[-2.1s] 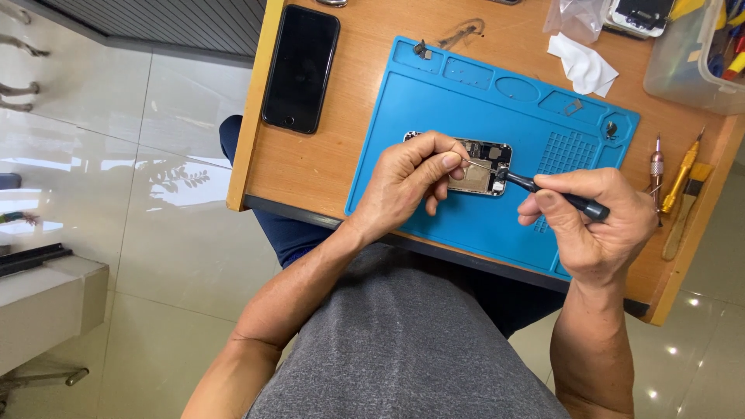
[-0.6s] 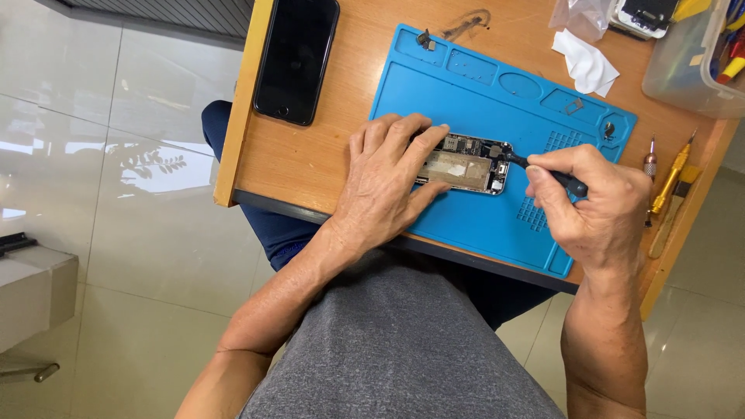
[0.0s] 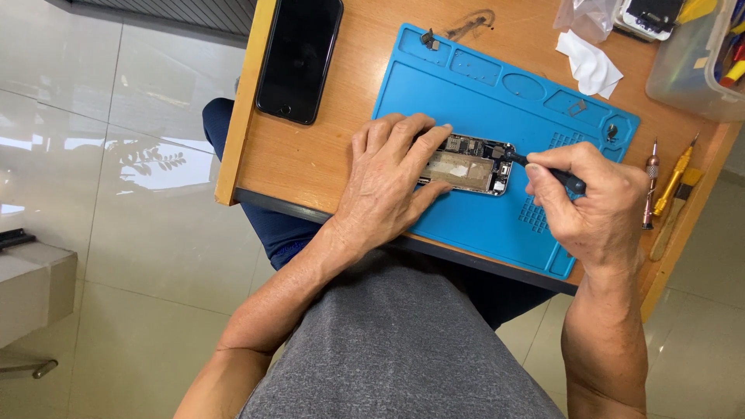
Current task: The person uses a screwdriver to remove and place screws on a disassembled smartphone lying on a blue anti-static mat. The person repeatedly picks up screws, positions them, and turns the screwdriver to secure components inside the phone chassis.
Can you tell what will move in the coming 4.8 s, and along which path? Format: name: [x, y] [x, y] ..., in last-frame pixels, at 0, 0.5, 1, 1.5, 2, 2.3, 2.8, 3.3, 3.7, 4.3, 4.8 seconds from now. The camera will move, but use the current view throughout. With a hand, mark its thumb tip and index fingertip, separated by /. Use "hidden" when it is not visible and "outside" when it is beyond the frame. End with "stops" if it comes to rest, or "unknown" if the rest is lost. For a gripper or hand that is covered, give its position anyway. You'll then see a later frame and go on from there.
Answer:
black-handled precision screwdriver: [542, 170] [539, 161] [541, 140] [543, 141] [534, 153] [538, 148] [548, 138] [544, 138] [546, 142] [547, 158] [547, 160]
right hand: [534, 161]/[534, 160] [523, 161]/[526, 154] [528, 135]/[530, 143] [522, 132]/[548, 144] [523, 153]/[528, 162] [524, 151]/[529, 151] [533, 134]/[541, 137] [536, 133]/[551, 136] [531, 140]/[544, 141] [541, 159]/[547, 153] [536, 160]/[542, 151]

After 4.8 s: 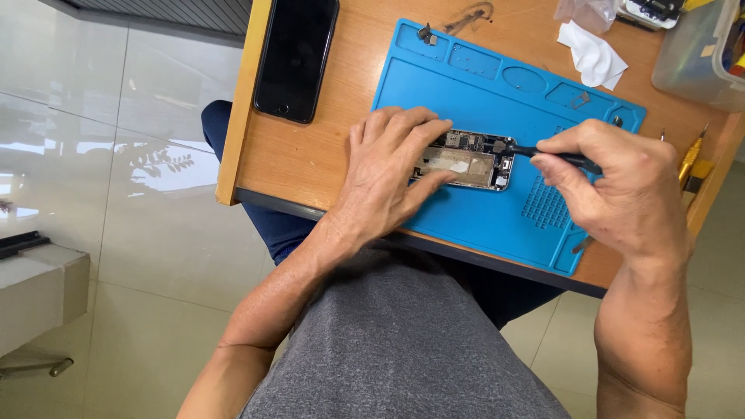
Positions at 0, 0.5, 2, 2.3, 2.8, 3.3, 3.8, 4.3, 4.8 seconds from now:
black-handled precision screwdriver: [548, 155] [546, 109] [548, 116] [548, 115] [551, 115] [532, 119] [531, 117] [534, 116] [546, 142]
left hand: [453, 174]/[446, 122] [443, 84]/[446, 84] [468, 97]/[467, 115] [471, 99]/[463, 115] [463, 74]/[459, 90] [459, 70]/[455, 87] [460, 70]/[457, 86] [461, 71]/[460, 88] [461, 68]/[455, 83]
right hand: [537, 154]/[544, 145] [541, 108]/[547, 101] [550, 116]/[549, 110] [548, 117]/[548, 110] [557, 129]/[558, 113] [531, 128]/[533, 114] [530, 126]/[532, 112] [535, 126]/[534, 112] [544, 149]/[547, 139]

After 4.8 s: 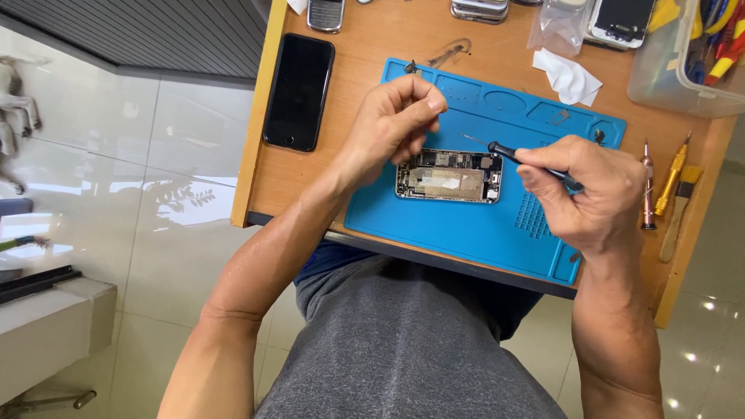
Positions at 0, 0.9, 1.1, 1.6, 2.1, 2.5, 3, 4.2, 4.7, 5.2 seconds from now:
black-handled precision screwdriver: [524, 159] [522, 178] [520, 178] [520, 176] [528, 175] [528, 175] [529, 174] [517, 181] stops
left hand: [442, 100]/[438, 112] [447, 159]/[450, 147] [446, 159]/[449, 147] [447, 160]/[449, 148] [446, 160]/[467, 142] [447, 161]/[467, 148] [446, 161]/[470, 146] [448, 160]/[456, 154] stops
right hand: [523, 165]/[525, 156] [507, 177]/[514, 172] [506, 176]/[512, 170] [507, 176]/[512, 170] [520, 178]/[525, 173] [521, 177]/[527, 170] [521, 176]/[526, 169] [506, 179]/[508, 176] stops

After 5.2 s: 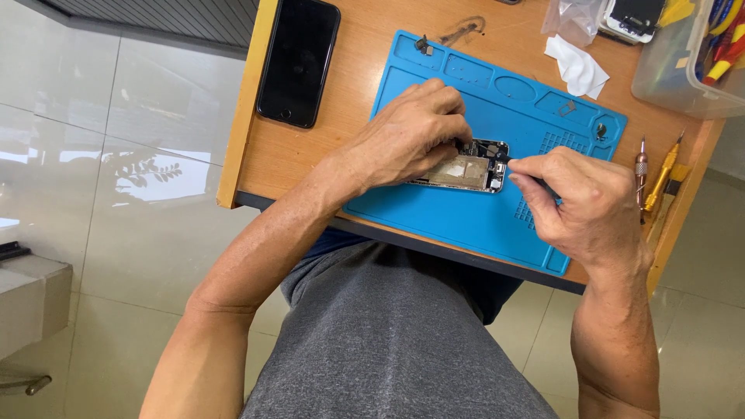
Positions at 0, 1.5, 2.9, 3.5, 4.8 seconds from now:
black-handled precision screwdriver: [527, 173] [528, 171] [543, 170] [537, 166] [534, 175]
left hand: [455, 148]/[465, 141] [458, 147]/[466, 140] [471, 119]/[469, 133] [472, 119]/[469, 133] [460, 107]/[455, 117]
right hand: [515, 168]/[516, 168] [516, 171]/[517, 170] [543, 179]/[545, 169] [535, 174]/[537, 166] [522, 178]/[526, 173]

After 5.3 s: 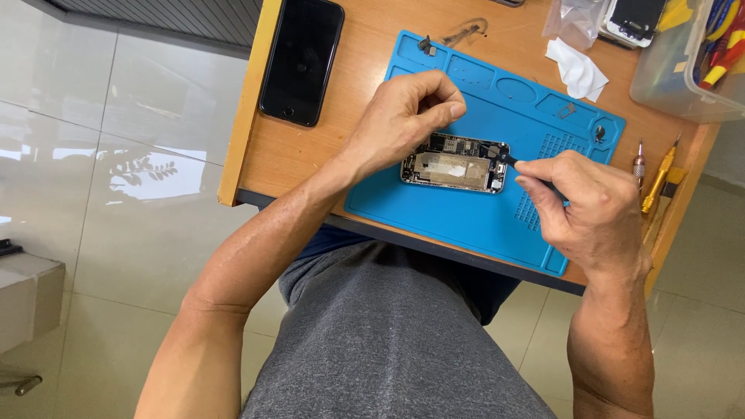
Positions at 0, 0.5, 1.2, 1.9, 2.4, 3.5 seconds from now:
black-handled precision screwdriver: [532, 172] [530, 171] [526, 166] [540, 143] [533, 147] [529, 149]
left hand: [460, 106]/[456, 116] [460, 105]/[456, 116] [461, 107]/[457, 116] [460, 154]/[462, 145] stops
right hand: [519, 174]/[522, 169] [517, 172]/[519, 169] [508, 167]/[515, 162] [528, 135]/[534, 143] [524, 144]/[534, 149] [529, 144]/[534, 145]

